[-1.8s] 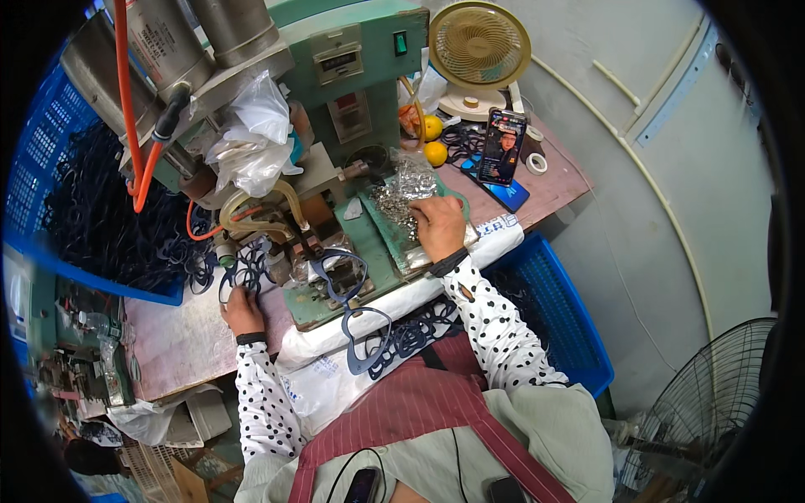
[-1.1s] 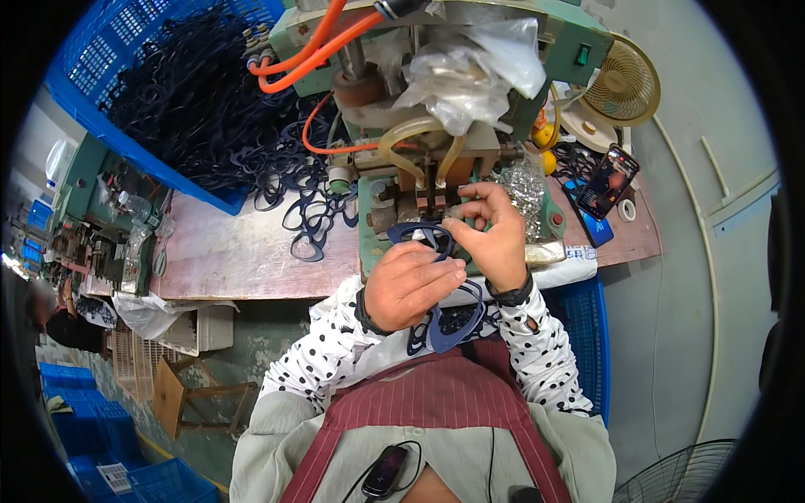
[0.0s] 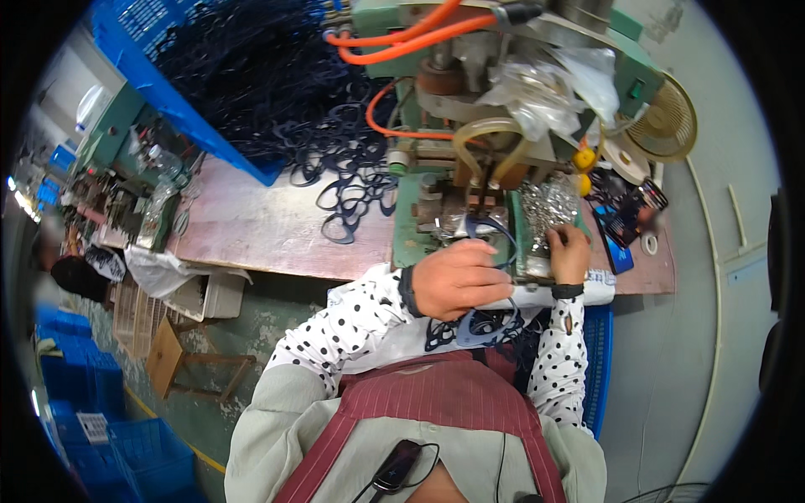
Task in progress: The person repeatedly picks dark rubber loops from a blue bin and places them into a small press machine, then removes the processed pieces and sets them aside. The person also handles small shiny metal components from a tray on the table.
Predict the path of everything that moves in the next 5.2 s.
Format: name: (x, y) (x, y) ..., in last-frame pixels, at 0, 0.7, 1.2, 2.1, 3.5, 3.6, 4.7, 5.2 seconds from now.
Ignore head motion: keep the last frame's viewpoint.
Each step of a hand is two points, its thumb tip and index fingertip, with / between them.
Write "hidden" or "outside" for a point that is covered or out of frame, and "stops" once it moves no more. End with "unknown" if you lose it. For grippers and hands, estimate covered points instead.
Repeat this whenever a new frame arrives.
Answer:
navy heart-shaped glasses frame: hidden (362, 194) (421, 232) (425, 247) (489, 280) stops
navy heart-shaped glasses frame: hidden hidden hidden hidden hidden hidden (338, 187) (480, 277)
left hand: (479, 298)/(506, 291) (365, 195)/(370, 189) (437, 251)/(455, 237) (453, 242)/(463, 219) (483, 287)/(508, 277) (483, 287)/(508, 276) (355, 185)/(351, 185) (486, 288)/(507, 271)
right hand: (553, 232)/(557, 232) (564, 228)/(565, 225) (521, 218)/(520, 204) (475, 215)/(499, 188) (563, 233)/(573, 224) (561, 235)/(572, 227) (557, 222)/(557, 215) (494, 225)/(510, 197)

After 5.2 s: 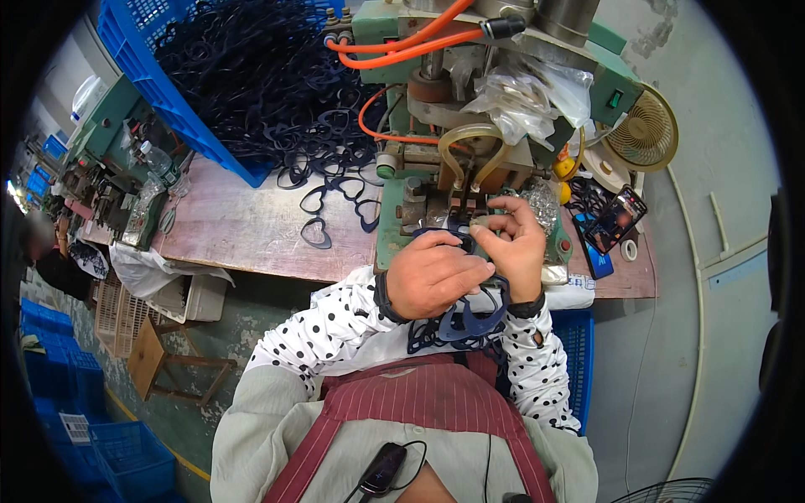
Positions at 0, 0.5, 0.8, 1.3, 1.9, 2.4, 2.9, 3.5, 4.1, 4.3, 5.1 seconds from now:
navy heart-shaped glasses frame: (460, 274) (459, 295) (470, 279) (468, 282) (468, 282) (468, 282) hidden hidden hidden hidden hidden
navy heart-shaped glasses frame: (314, 216) (314, 216) (314, 216) (314, 216) (319, 197) (445, 263) (454, 302) (469, 279) stops
navy heart-shaped glasses frame: (358, 201) (358, 201) (358, 201) (358, 201) (358, 201) (358, 201) (358, 201) (358, 201) (360, 205) (351, 205) (473, 268)
left hand: (467, 287)/(487, 269) (457, 307)/(487, 299) (464, 295)/(491, 286) (436, 283)/(458, 268) (329, 199)/(324, 196) (449, 268)/(471, 255) (458, 306)/(483, 296) (459, 294)/(491, 284) (354, 207)/(362, 202) (344, 216)/(350, 208) (462, 279)/(482, 262)
right hand: (475, 227)/(491, 201) (471, 214)/(494, 188) (540, 229)/(552, 218) (541, 231)/(543, 230) (538, 226)/(540, 223) (488, 221)/(498, 202) (462, 214)/(486, 189) (536, 243)/(547, 233) (542, 232)/(543, 232) (541, 234)/(543, 232) (473, 227)/(486, 203)

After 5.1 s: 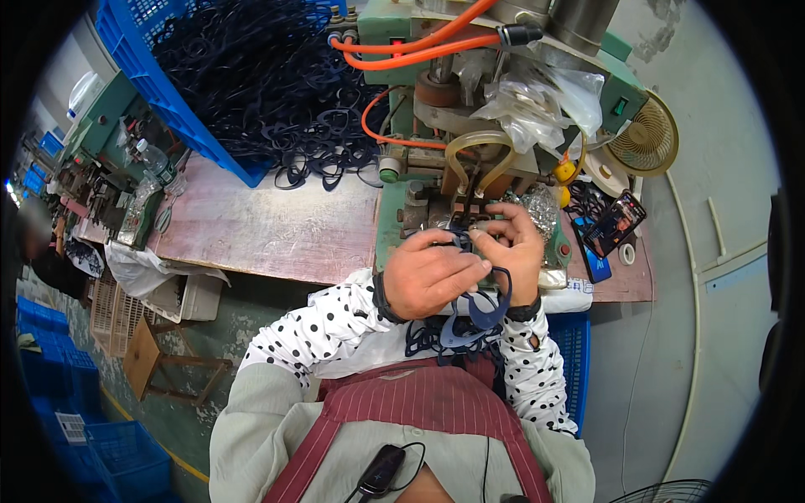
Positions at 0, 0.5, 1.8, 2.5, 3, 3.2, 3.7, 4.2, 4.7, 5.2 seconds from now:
navy heart-shaped glasses frame: (475, 274) (465, 298) (470, 283) (470, 283) hidden hidden hidden hidden hidden hidden
bunch of navy glasses frames: hidden hidden (356, 113) (330, 190) (320, 191) stops
navy heart-shaped glasses frame: hidden hidden hidden hidden (422, 267) (468, 285) stops
navy heart-shaped glasses frame: hidden hidden hidden hidden hidden hidden hidden (362, 195) (361, 210) (468, 278)
left hand: (463, 284)/(484, 268) (463, 308)/(487, 300) (393, 109)/(383, 110) (338, 186)/(339, 180) (417, 267)/(436, 255) (457, 298)/(483, 286) (459, 295)/(486, 282) (376, 204)/(373, 194) (368, 222)/(372, 205) (459, 289)/(490, 272)
right hand: (475, 231)/(488, 208) (475, 218)/(498, 193) (554, 250)/(559, 246) (508, 230)/(508, 219) (464, 222)/(489, 196) (517, 219)/(534, 199) (530, 245)/(535, 242) (541, 237)/(544, 234) (535, 237)/(538, 232) (477, 232)/(483, 215)

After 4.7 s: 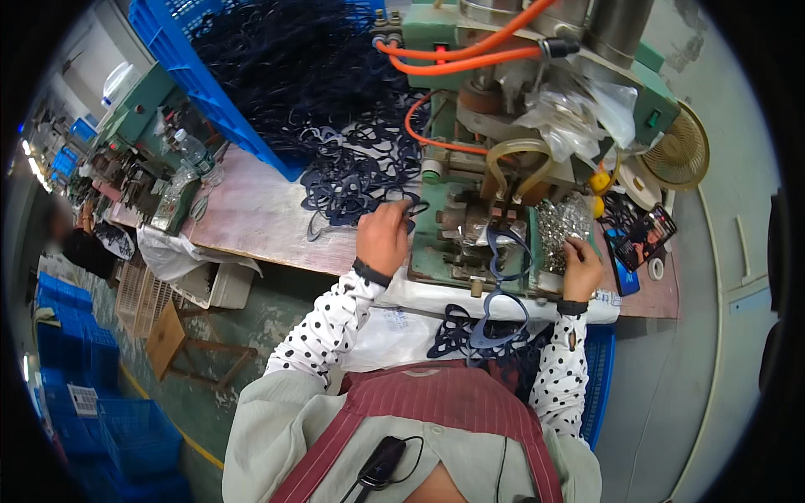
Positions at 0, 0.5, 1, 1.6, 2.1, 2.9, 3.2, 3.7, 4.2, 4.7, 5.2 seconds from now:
navy heart-shaped glasses frame: (400, 209) (502, 279) (500, 300) (503, 289) (502, 292) (502, 292) (502, 292) hidden hidden hidden hidden
navy heart-shaped glasses frame: hidden hidden hidden hidden (354, 198) (473, 247) (495, 281) (502, 290) stops
navy heart-shaped glasses frame: hidden hidden hidden hidden hidden hidden hidden hidden hidden (333, 176) (369, 184)
left hand: (405, 221)/(410, 205) (492, 291)/(523, 276) (491, 312)/(520, 301) (495, 301)/(524, 295) (373, 201)/(357, 198) (484, 275)/(500, 255) (504, 306)/(523, 283) (493, 306)/(525, 298) (495, 303)/(525, 299) (351, 174)/(341, 166) (371, 202)/(357, 178)
right hand: (567, 245)/(571, 240) (512, 236)/(518, 220) (506, 224)/(529, 198) (561, 251)/(568, 251) (571, 246)/(573, 244) (531, 232)/(534, 218) (507, 232)/(522, 212) (562, 227)/(576, 211) (556, 247)/(563, 242) (572, 242)/(574, 239) (564, 238)/(567, 233)

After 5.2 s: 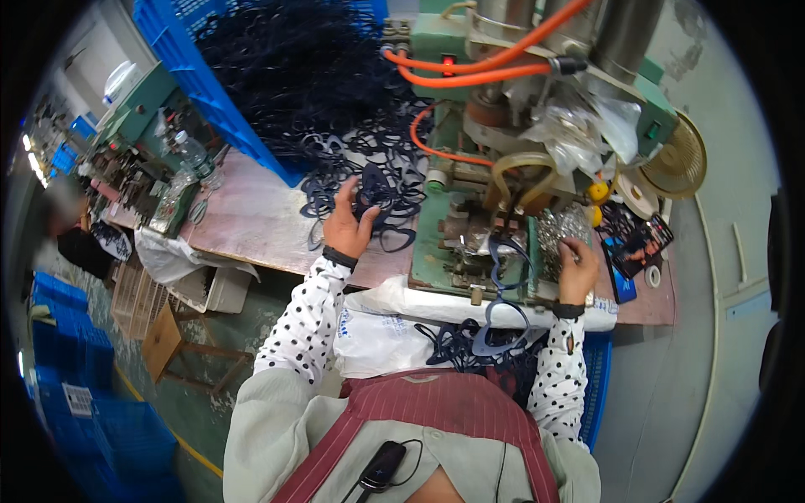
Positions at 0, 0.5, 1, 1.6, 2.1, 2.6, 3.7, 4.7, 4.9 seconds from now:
navy heart-shaped glasses frame: (369, 191) (492, 291) (501, 300) (504, 295) (500, 296) (500, 296) hidden hidden hidden
navy heart-shaped glasses frame: hidden hidden hidden hidden (370, 203) (392, 205) (431, 144) (452, 173) (452, 177)
left hand: (371, 209)/(357, 185) (493, 299)/(520, 287) (491, 316)/(525, 313) (496, 313)/(523, 307) (367, 213)/(376, 199) (392, 207)/(397, 192) (443, 170)/(455, 160) (455, 186)/(461, 173) (456, 187)/(461, 174)
right hand: (561, 246)/(564, 241) (510, 245)/(524, 220) (542, 231)/(559, 211) (563, 256)/(567, 255) (572, 254)/(574, 251) (562, 248)/(565, 241) (500, 239)/(519, 218) (530, 238)/(536, 232) (513, 239)/(525, 228)

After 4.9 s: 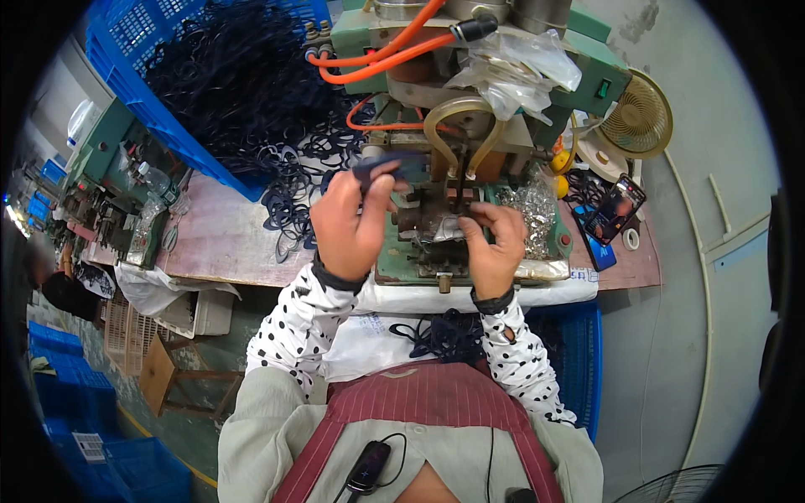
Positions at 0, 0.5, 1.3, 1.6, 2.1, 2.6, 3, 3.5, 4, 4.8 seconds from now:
navy heart-shaped glasses frame: (385, 167) (385, 157) (443, 284) (466, 281) (466, 284) (462, 282) (462, 282) (462, 282) hidden hidden
navy heart-shaped glasses frame: hidden hidden hidden hidden hidden hidden (340, 217) (375, 227) (371, 180) (377, 155)
left hand: (386, 176)/(392, 163) (388, 171)/(397, 157) (433, 280)/(462, 265) (458, 296)/(484, 282) (449, 298)/(475, 288) (307, 240)/(305, 232) (346, 209)/(339, 205) (366, 220)/(370, 202) (384, 189)/(384, 175) (383, 169)/(385, 164)
right hand: (466, 222)/(477, 208) (457, 217)/(479, 196) (462, 215)/(481, 192) (544, 220)/(552, 211) (534, 228)/(535, 225) (538, 228)/(540, 224) (518, 220)/(516, 210) (462, 226)/(468, 206) (509, 226)/(517, 211) (515, 214)/(516, 211)

